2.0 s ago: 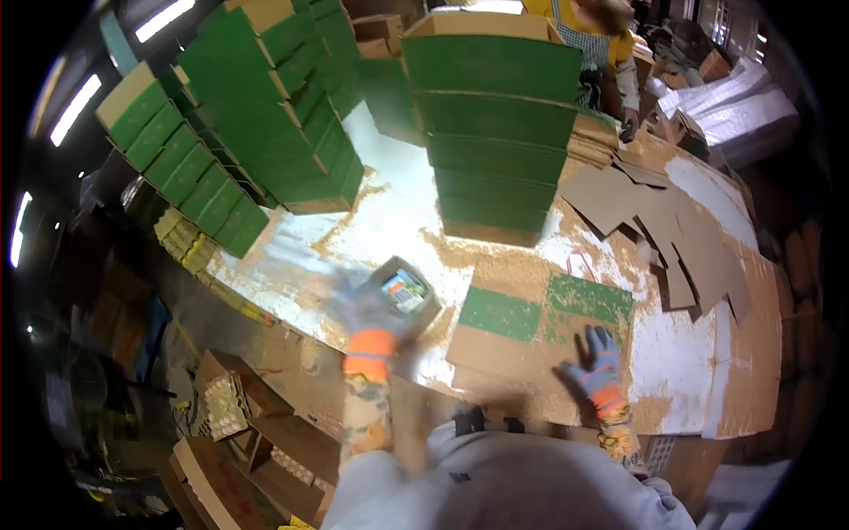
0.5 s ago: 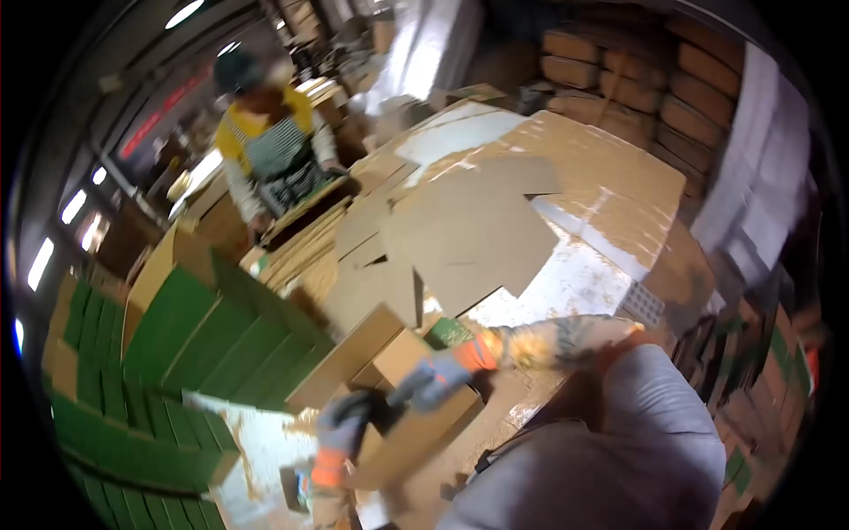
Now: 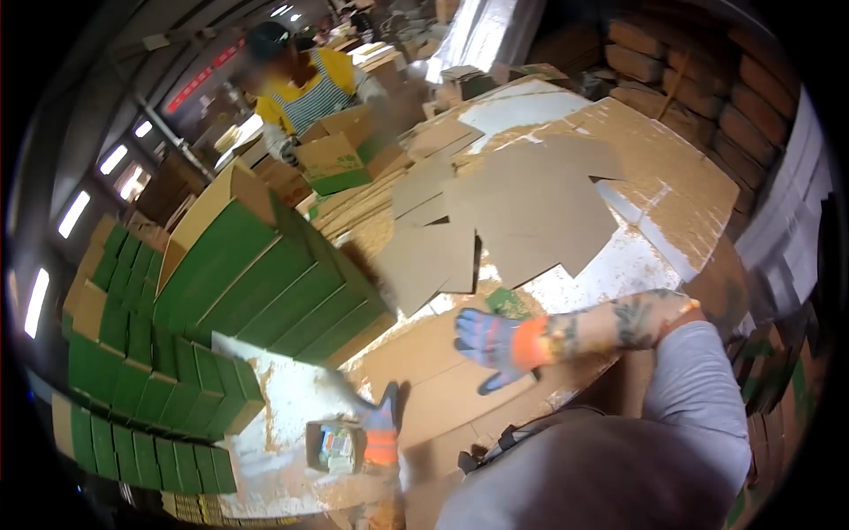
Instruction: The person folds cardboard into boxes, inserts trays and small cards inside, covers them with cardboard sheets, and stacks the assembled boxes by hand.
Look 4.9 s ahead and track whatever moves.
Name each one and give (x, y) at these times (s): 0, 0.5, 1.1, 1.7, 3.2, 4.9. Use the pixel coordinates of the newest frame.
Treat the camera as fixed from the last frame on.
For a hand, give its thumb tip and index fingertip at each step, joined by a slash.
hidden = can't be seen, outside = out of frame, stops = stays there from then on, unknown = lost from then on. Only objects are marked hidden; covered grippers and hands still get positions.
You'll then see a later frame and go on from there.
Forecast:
green and brown cardboard box: (438, 378) (441, 356) (502, 325) (458, 360) (448, 346) (443, 348)
white foam tray with husks: hidden (677, 221) (686, 224) (558, 232) (451, 347) hidden
left hand: (391, 382)/(350, 365) (385, 416)/(389, 404) (428, 321)/(403, 298) (387, 377)/(361, 355) (306, 437)/(300, 432) (432, 375)/(405, 365)
right hand: (476, 362)/(456, 329) (505, 378)/(503, 327) (690, 253)/(697, 253) (618, 247)/(594, 246) (514, 226)/(518, 200) (481, 334)/(484, 308)

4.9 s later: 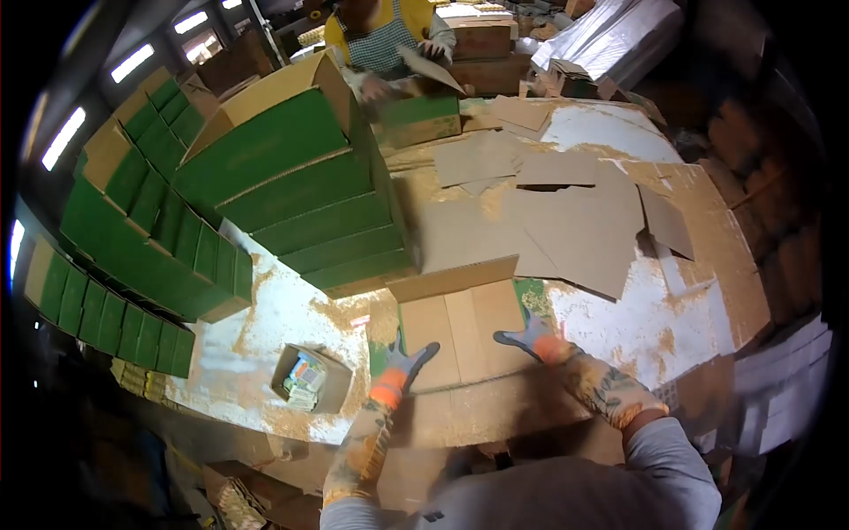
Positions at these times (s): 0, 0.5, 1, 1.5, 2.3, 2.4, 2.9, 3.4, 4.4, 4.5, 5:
green and brown cardboard box: (459, 331) (527, 92) (238, 87) stops
green and brown cardboard box: (511, 404) (511, 404) (511, 404) (474, 360) (480, 367) (492, 355) (462, 371) (465, 368) (482, 325) (482, 325) (478, 334)
white foam tray with husks: hidden hidden hidden hidden hidden hidden (684, 268) (684, 268) (684, 268) (685, 266) (601, 344)
left hand: (436, 352)/(411, 329) (247, 188)/(211, 171) (230, 199)/(222, 188) (430, 395)/(414, 346) (417, 354)/(422, 344) (413, 331)/(415, 317) (415, 366)/(414, 338) (431, 372)/(368, 322) (416, 315)/(402, 287) (413, 310)/(403, 285) (414, 317)/(398, 298)
right hand: (501, 334)/(513, 309) (600, 234)/(577, 221) (341, 74)/(356, 71) (505, 434)/(496, 400) (515, 348)/(511, 310) (500, 359)/(504, 305) (541, 430)/(528, 399) (493, 356)/(487, 315) (669, 279)/(679, 276) (675, 279)/(687, 276) (638, 337)/(659, 328)

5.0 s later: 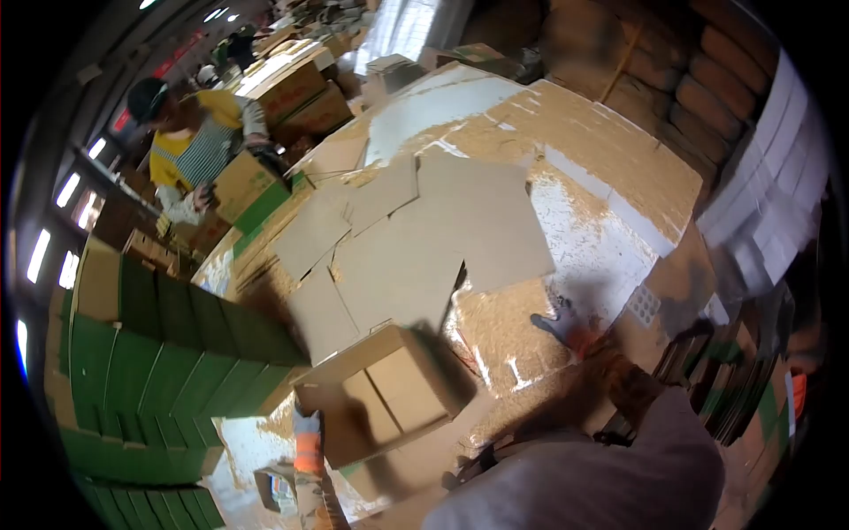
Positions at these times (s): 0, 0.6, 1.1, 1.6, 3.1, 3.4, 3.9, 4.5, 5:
green and brown cardboard box: (378, 395) (392, 402) (399, 408) (385, 391) (385, 391) (385, 391) (388, 380) (63, 283) (56, 305)
green and brown cardboard box: (411, 464) (411, 464) (411, 464) (411, 464) (411, 464) (411, 464) (411, 464) (411, 464) (376, 422)
white foam tray with husks: (511, 334) (322, 338) (380, 409) (359, 414) (298, 461) hidden hidden hidden hidden
brown cardboard sheet: hidden hidden hidden hidden (386, 394) (363, 421) hidden hidden hidden
left hand: (318, 410)/(300, 399) (314, 401)/(308, 394) (306, 404)/(313, 394) (268, 452)/(259, 446) (347, 523)/(349, 500) (297, 425)/(286, 405) (348, 407)/(332, 382) (93, 381)/(92, 370) (292, 449)/(271, 434)
right hand: (534, 319)/(561, 289) (325, 331)/(315, 296) (356, 396)/(343, 378) (381, 440)/(347, 410) (434, 376)/(423, 380) (410, 392)/(388, 364) (434, 357)/(432, 342) (84, 246)/(91, 240) (360, 442)/(344, 404)

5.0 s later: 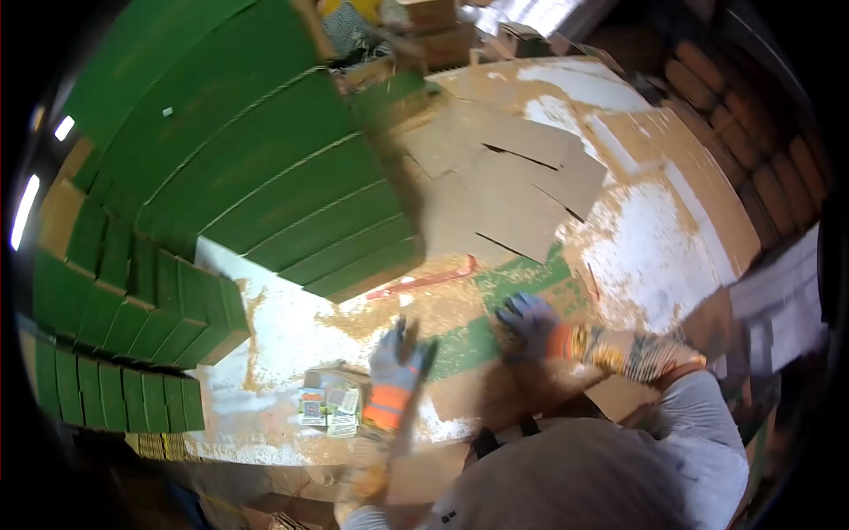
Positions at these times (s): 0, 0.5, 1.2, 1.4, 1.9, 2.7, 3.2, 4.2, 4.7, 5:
green and brown cardboard box: (497, 338) (580, 305) (619, 295) (608, 343) (627, 295) (635, 282) (606, 280) (634, 327) (594, 289) (595, 294)
white foam tray with husks: hidden hidden hidden hidden hidden (749, 243) (736, 248) (640, 266) (578, 274) (585, 284)
red plastic string bundle: (424, 281) (424, 281) (424, 281) (424, 281) (424, 281) (424, 281) (424, 281) (424, 281) (424, 281) (447, 268)
left hand: (415, 346)/(389, 322) (554, 380)/(529, 336) (516, 297)/(475, 276) (575, 319)/(541, 293) (583, 303)/(520, 272) (525, 301)/(500, 275) (532, 307)/(511, 271) (534, 287)/(519, 270) (509, 290)/(503, 277) (466, 282)/(444, 263)
right hand: (505, 350)/(497, 303) (598, 351)/(592, 305) (649, 281)/(646, 273) (659, 302)/(637, 284) (625, 253)/(619, 222) (658, 290)/(650, 262) (714, 266)/(724, 262) (683, 254)/(659, 229) (620, 271)/(622, 240) (585, 294)/(575, 272)

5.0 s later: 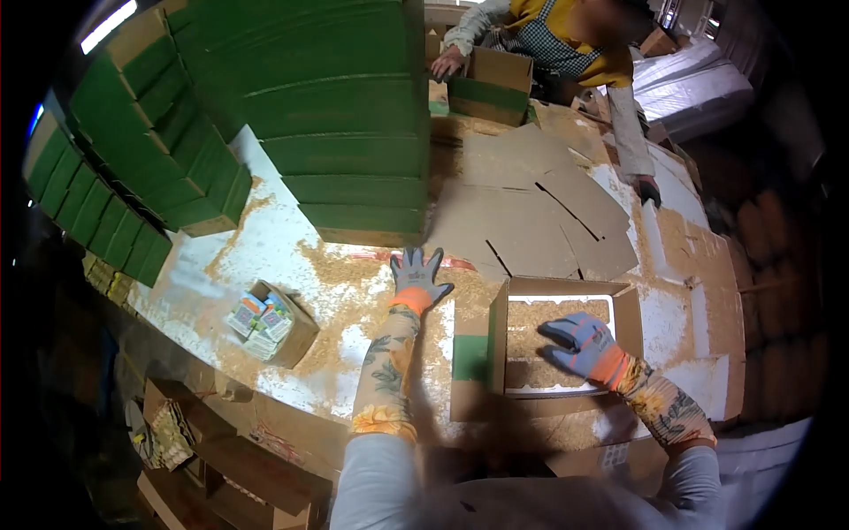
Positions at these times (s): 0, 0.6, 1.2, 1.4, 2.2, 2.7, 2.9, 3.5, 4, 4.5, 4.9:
green and brown cardboard box: (325, 46) (325, 46) (325, 46) (325, 46) (325, 46) (325, 46) (325, 46) (325, 46) (325, 46) (284, 9) (165, 60)
green and brown cardboard box: outside outside outside outside outside outside outside outside outside outside (151, 15)
green and brown cardboard box: (564, 338) (564, 338) (564, 338) (564, 338) (560, 361) (575, 365) (571, 360) hidden hidden hidden hidden
brown cardboard sheet: hidden hidden (565, 242) (612, 219) (581, 375) (573, 364) hidden hidden hidden hidden hidden
red plastic string bundle: (438, 261) (421, 446) hidden hidden hidden hidden hidden hidden hidden hidden hidden
stack of green boxes: (348, 166) (348, 166) (348, 166) (348, 166) (348, 166) (348, 166) (348, 166) (348, 166) (348, 166) (305, 137) (210, 150)
left hand: (448, 284)/(437, 255) (372, 528)/(363, 522) (232, 298)/(230, 292) (350, 300)/(350, 287) (494, 362)/(499, 346) (505, 377)/(497, 357) (541, 368)/(516, 341) outside outside (161, 11)/(170, 11) (146, 98)/(134, 93)
right hand: (551, 352)/(552, 326) (526, 285)/(499, 237) (564, 254)/(555, 214) (638, 208)/(642, 201) (577, 407)/(568, 364) (645, 352)/(642, 336) (599, 371)/(608, 350) (665, 9)/outside outside (365, 197)/(380, 156) (265, 189)/(295, 146)

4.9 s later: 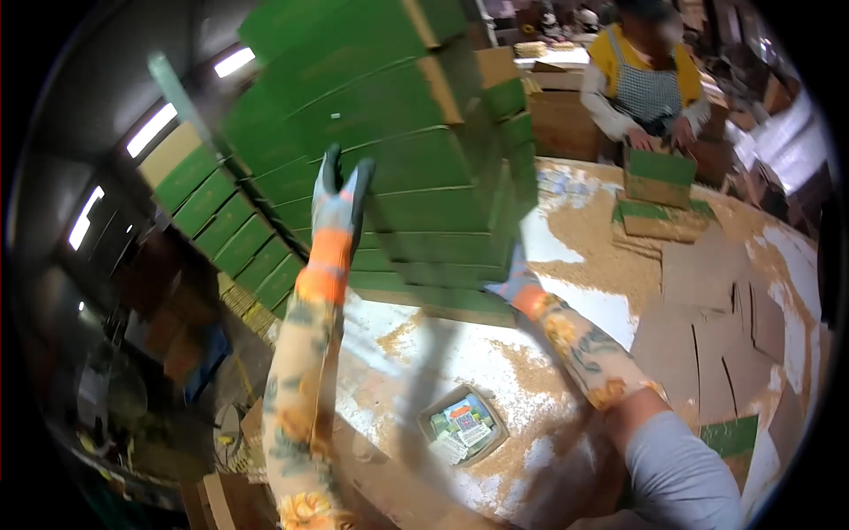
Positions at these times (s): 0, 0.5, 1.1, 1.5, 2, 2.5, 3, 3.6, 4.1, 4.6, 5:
green and brown cardboard box: (730, 450) (730, 450) (754, 485) (771, 452) (752, 484) (728, 482) (717, 473) (700, 470) (732, 480) (715, 494) (675, 494)
white foam tray with husks: hidden hidden hidden hidden hidden hidden hidden hidden (745, 483) hidden (719, 493)
stack of green boxes: (424, 232) (458, 245) stops
left hand: (365, 162)/(334, 146) (624, 526)/(639, 499) outside/(695, 510) (717, 448)/(725, 423) (704, 477)/(710, 437) (693, 464)/(695, 431) (621, 476)/(619, 456) (676, 455)/(673, 428) (700, 472)/(711, 436) (676, 482)/(698, 434) (675, 455)/(676, 445)
right hand: (482, 286)/(516, 242) (631, 399)/(647, 374) (718, 515)/(737, 478) unknown

